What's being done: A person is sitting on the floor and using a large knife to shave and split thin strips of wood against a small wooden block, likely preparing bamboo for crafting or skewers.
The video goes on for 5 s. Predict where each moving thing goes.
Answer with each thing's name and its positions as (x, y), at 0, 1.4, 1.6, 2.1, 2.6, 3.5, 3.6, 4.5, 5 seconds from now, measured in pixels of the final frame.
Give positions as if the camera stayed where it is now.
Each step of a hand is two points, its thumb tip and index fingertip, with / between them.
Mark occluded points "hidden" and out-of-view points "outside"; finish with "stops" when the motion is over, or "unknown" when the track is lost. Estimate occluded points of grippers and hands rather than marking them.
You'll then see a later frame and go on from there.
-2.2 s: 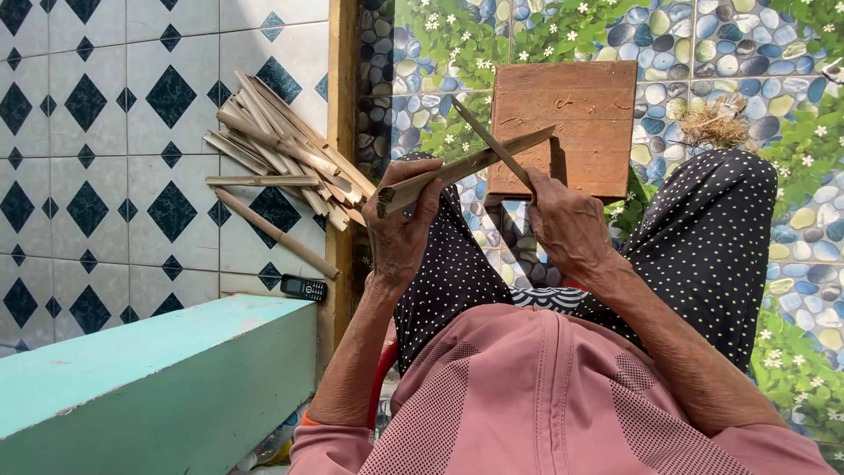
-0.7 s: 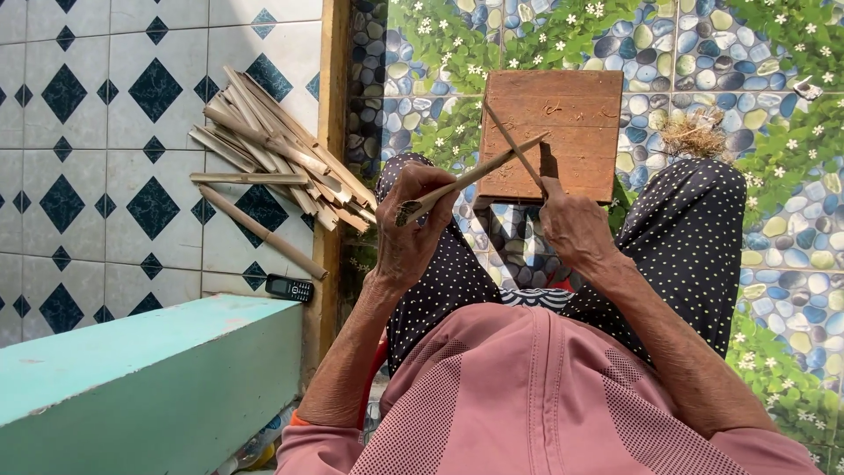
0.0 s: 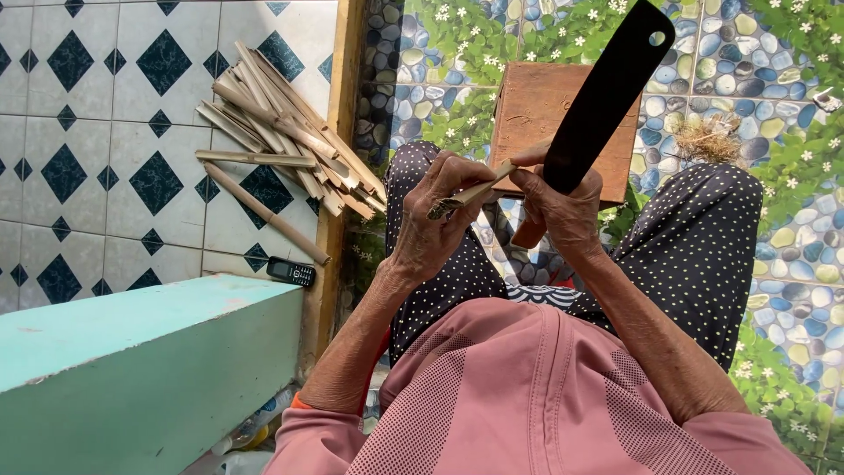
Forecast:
split bamboo strip: (472, 193) (493, 171) (491, 168) (493, 164) (498, 162) (495, 168) (495, 166) (470, 149) (468, 151)
large knife with wooden handle: (583, 139) (532, 159) (558, 148) (562, 143) (573, 152) (558, 146) (562, 147) (507, 147) (537, 147)
left hand: (488, 186)/(492, 177) (478, 182)/(489, 175) (473, 179)/(485, 174) (471, 173)/(483, 168) (473, 175)/(483, 167) (472, 178)/(484, 175) (470, 176)/(483, 172) (455, 161)/(443, 141) (453, 162)/(441, 142)
right hand: (512, 173)/(517, 159) (551, 193)/(548, 181) (570, 179)/(567, 173) (568, 174)/(565, 176) (572, 177)/(571, 180) (565, 180)/(562, 174) (567, 178)/(564, 176) (515, 177)/(513, 148) (541, 169)/(540, 151)

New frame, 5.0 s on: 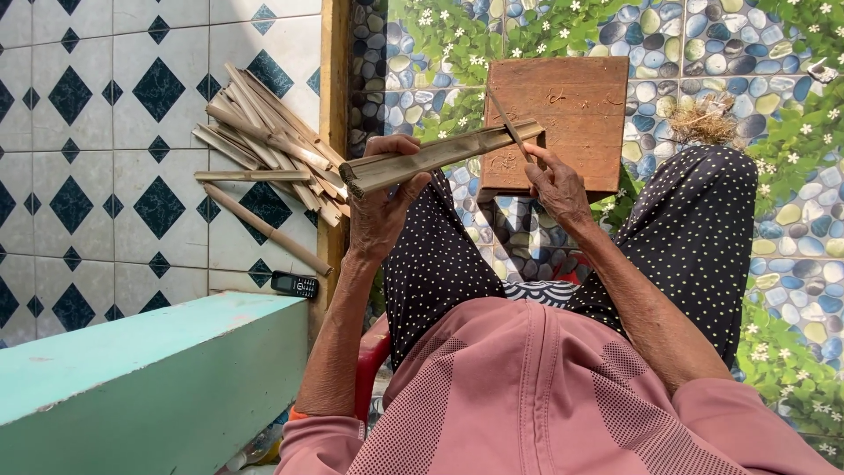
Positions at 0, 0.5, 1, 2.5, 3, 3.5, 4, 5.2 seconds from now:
large knife with wooden handle: (520, 144) (541, 148) (498, 151) (544, 138) (481, 146) (516, 141) (527, 140) (520, 140)
left hand: (428, 166)/(415, 148) (423, 165)/(409, 146) (429, 171)/(409, 165) (417, 164)/(401, 161) (414, 158)/(407, 156) (413, 160)/(411, 156) (410, 159)/(409, 159) (407, 155)/(408, 141)
right hand: (525, 165)/(524, 148) (545, 161)/(542, 150) (506, 170)/(503, 146) (546, 156)/(546, 146) (491, 167)/(488, 140) (520, 160)/(518, 141) stops

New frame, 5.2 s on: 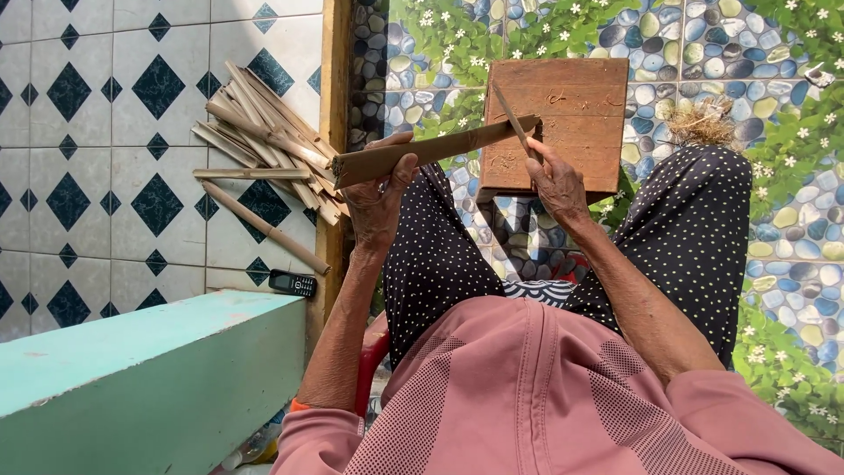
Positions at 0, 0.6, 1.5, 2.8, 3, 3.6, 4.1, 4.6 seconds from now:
split bamboo strip: (437, 148) (429, 149) (432, 155) (423, 155) (422, 153) (420, 155) (426, 158) (427, 165)
large knife with wooden handle: (524, 141) (543, 150) (551, 151) (534, 143) (518, 144) (542, 137) stops
left hand: (412, 153)/(414, 139) (407, 154)/(408, 136) (432, 163)/(415, 144) (415, 158)/(397, 153) (417, 156)/(397, 151) (417, 155)/(398, 152) (418, 163)/(402, 163) (420, 163)/(420, 159)
right hand: (526, 159)/(527, 142) (546, 163)/(545, 151) (556, 157)/(554, 149) (534, 160)/(535, 144) (521, 160)/(522, 145) (542, 154)/(543, 143) stops

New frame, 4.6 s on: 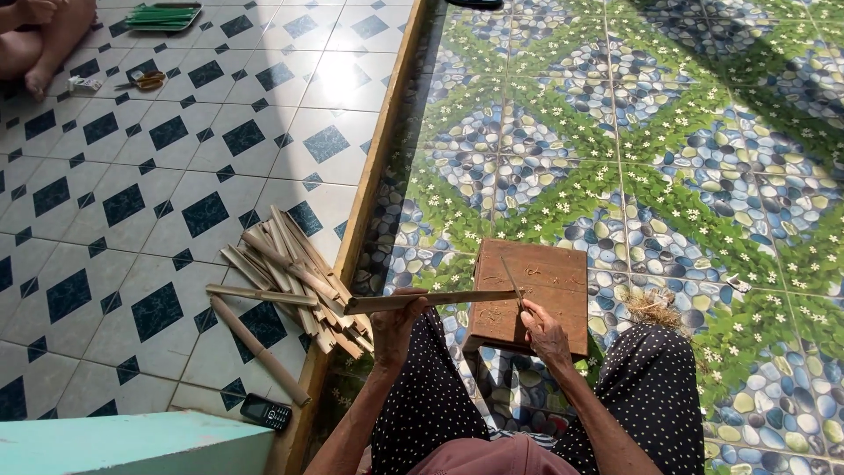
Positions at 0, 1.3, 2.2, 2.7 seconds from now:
large knife with wooden handle: (520, 298) (509, 280) (460, 293) (484, 226)
left hand: (428, 295)/(427, 293) (414, 303)/(421, 312) stops
right hand: (522, 312)/(523, 302) (510, 294)/(508, 277) (467, 311)/(463, 284) (483, 240)/(482, 210)

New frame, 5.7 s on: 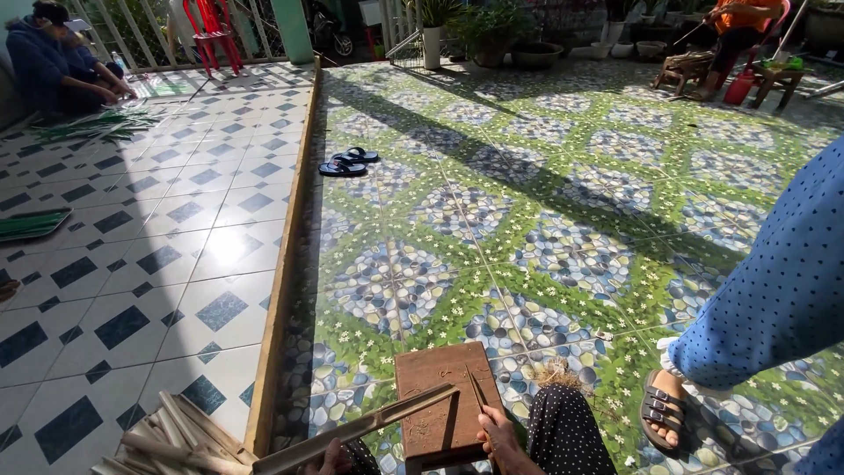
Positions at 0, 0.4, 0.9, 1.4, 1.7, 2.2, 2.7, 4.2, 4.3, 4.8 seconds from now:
split bamboo strip: (359, 426) (357, 424) (348, 427) (354, 429) (361, 424) (397, 429) (406, 427) (376, 419) stops
large knife with wooden handle: (481, 406) (481, 403) (418, 391) outside outside (384, 459) (352, 463) (465, 399) (457, 404) (431, 407)
left hand: (336, 436)/(342, 446) (335, 437)/(343, 441) (339, 432)/(346, 445) (331, 441)/(338, 448) (337, 435)/(341, 436) (391, 435)/(403, 426) (404, 437)/(405, 416) (344, 420)/(347, 416) stops
right hand: (482, 413)/(483, 405) (482, 410)/(484, 399) (425, 415)/(423, 383) outside outside outside/(388, 405) outside/(369, 436) (462, 399)/(464, 390) (450, 403)/(452, 393) (436, 420)/(432, 406)

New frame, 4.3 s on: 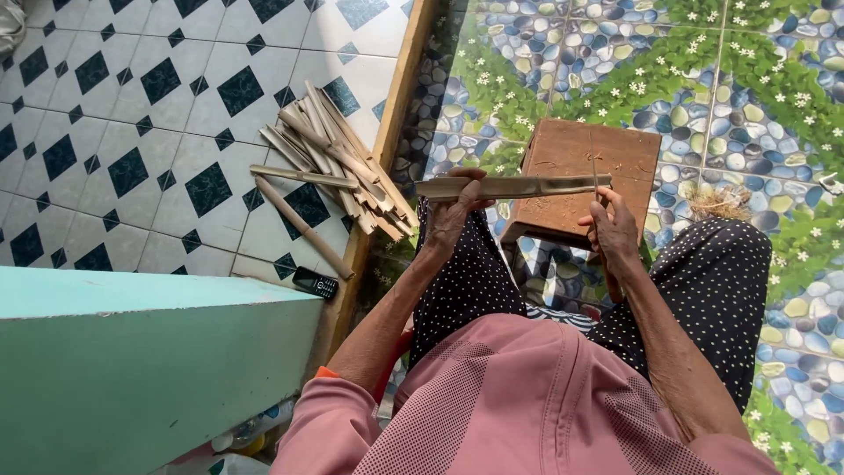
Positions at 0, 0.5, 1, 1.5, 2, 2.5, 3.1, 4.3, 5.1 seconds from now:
split bamboo strip: (514, 187) (510, 185) (517, 187) (515, 186) (516, 186) (525, 200) (516, 201) stops
large knife with wooden handle: (599, 203) (570, 196) (572, 192) (594, 196) (602, 193) (606, 200) (613, 200) (488, 177) (589, 201)
left hand: (479, 179)/(482, 172) (480, 176)/(482, 169) (487, 179)/(490, 173) (484, 177)/(488, 172) (488, 179)/(494, 173) (512, 197)/(517, 194) (506, 205)/(507, 202) (491, 212)/(489, 210) (503, 209)/(496, 212)
right hand: (593, 200)/(598, 189) (571, 211)/(571, 195) (572, 210)/(572, 194) (593, 206)/(594, 195) (600, 212)/(603, 202) (605, 211)/(609, 205) (610, 210)/(616, 203) (500, 206)/(493, 163) (590, 200)/(589, 181)

